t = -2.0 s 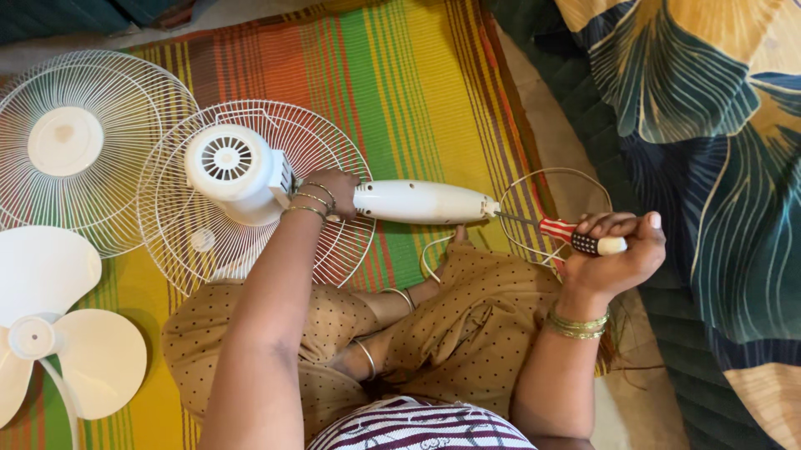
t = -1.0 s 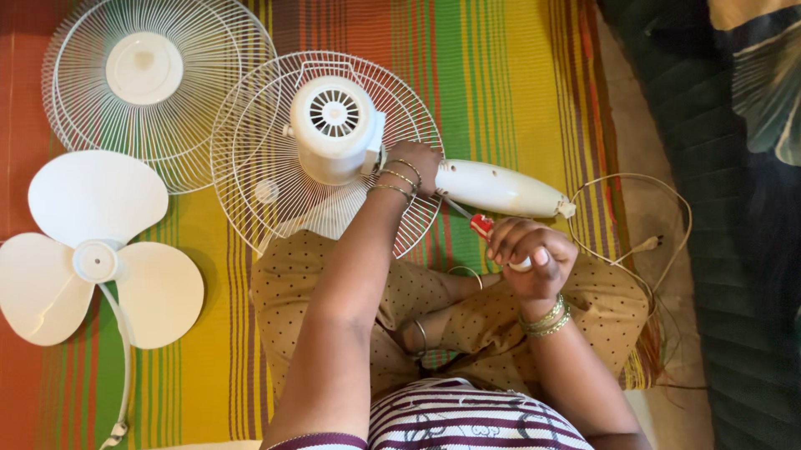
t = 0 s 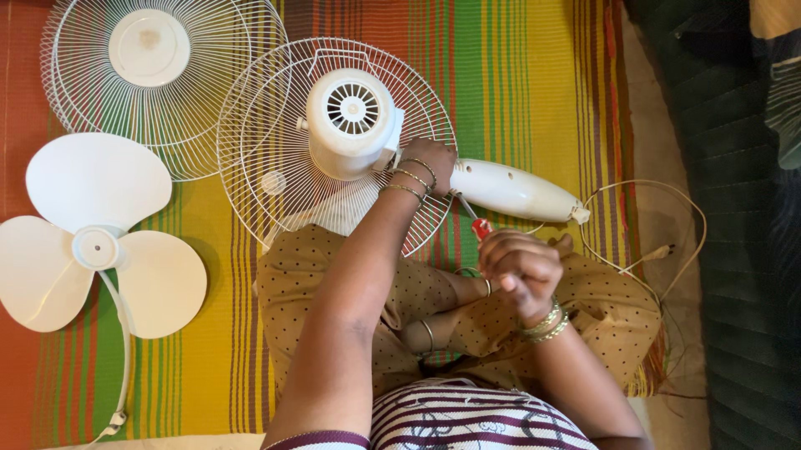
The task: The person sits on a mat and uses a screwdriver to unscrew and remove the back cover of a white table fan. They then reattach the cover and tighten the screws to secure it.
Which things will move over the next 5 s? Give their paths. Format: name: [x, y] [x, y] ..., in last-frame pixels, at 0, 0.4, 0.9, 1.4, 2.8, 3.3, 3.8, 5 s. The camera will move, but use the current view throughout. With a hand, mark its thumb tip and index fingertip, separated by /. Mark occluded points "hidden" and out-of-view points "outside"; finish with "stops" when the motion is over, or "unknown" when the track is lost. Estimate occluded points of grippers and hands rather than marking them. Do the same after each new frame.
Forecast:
screwdriver with stars-and-stripes handle: [482, 229] [488, 218] [479, 226] [478, 233] [486, 227] [482, 213] [478, 213] [522, 252]
right hand: [506, 273]/[497, 278] [538, 231]/[521, 243] [482, 245]/[493, 255] [468, 252]/[496, 236] [479, 256]/[525, 265] [488, 248]/[506, 224] [496, 255]/[488, 244] [519, 284]/[533, 282]

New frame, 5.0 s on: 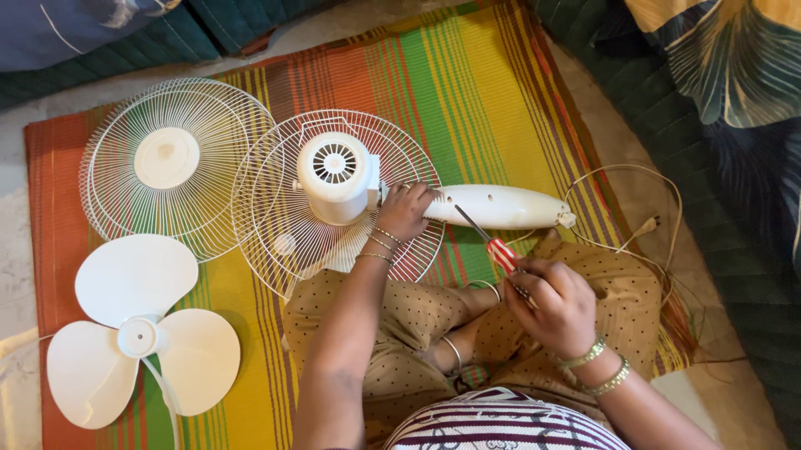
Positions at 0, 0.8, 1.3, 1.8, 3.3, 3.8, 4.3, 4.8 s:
screwdriver with stars-and-stripes handle: [501, 252] [471, 218] [469, 216] [473, 219] [588, 250] [580, 247] [584, 247] [624, 276]
white table fan body with rear grille: [359, 195] [358, 197] [358, 198] [362, 197] [343, 150] [345, 98] [359, 100] [359, 100]
left hand: [423, 216]/[438, 193] [422, 217]/[436, 194] [422, 216]/[437, 193] [427, 214]/[440, 190] [396, 178]/[410, 164] [375, 143]/[387, 131] [414, 207]/[430, 175] [399, 317]/[405, 283]
right hand: [508, 282]/[517, 277] [471, 234]/[484, 223] [461, 236]/[488, 225] [495, 251]/[482, 239] [602, 281]/[621, 267] [597, 279]/[618, 266] [598, 274]/[618, 260] [638, 299]/[667, 293]

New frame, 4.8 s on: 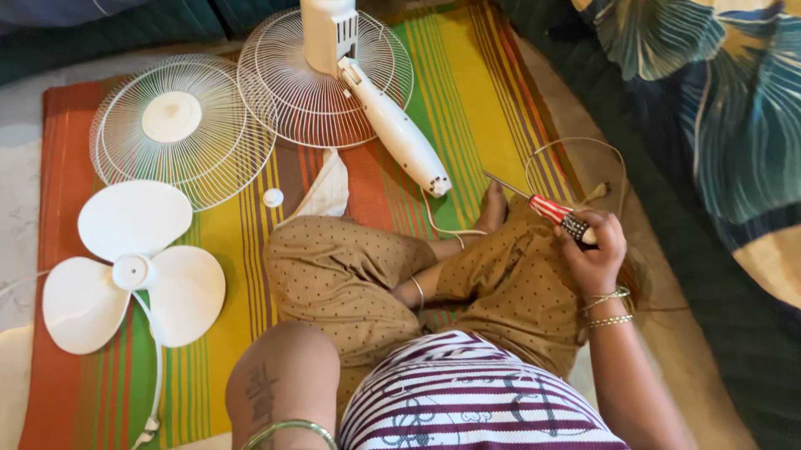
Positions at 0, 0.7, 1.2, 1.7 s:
screwdriver with stars-and-stripes handle: [544, 207] [628, 196] [613, 214] [580, 185]
white fan power cord with plug: [612, 149] [612, 149] [541, 236] [486, 208]
left hand: [349, 229]/[353, 194] [395, 253]/[398, 228] [502, 246]/[505, 229] [287, 199]/[290, 193]
right hand: [557, 229]/[578, 218] [643, 226]/[682, 224] [634, 240]/[665, 234] [601, 223]/[639, 215]

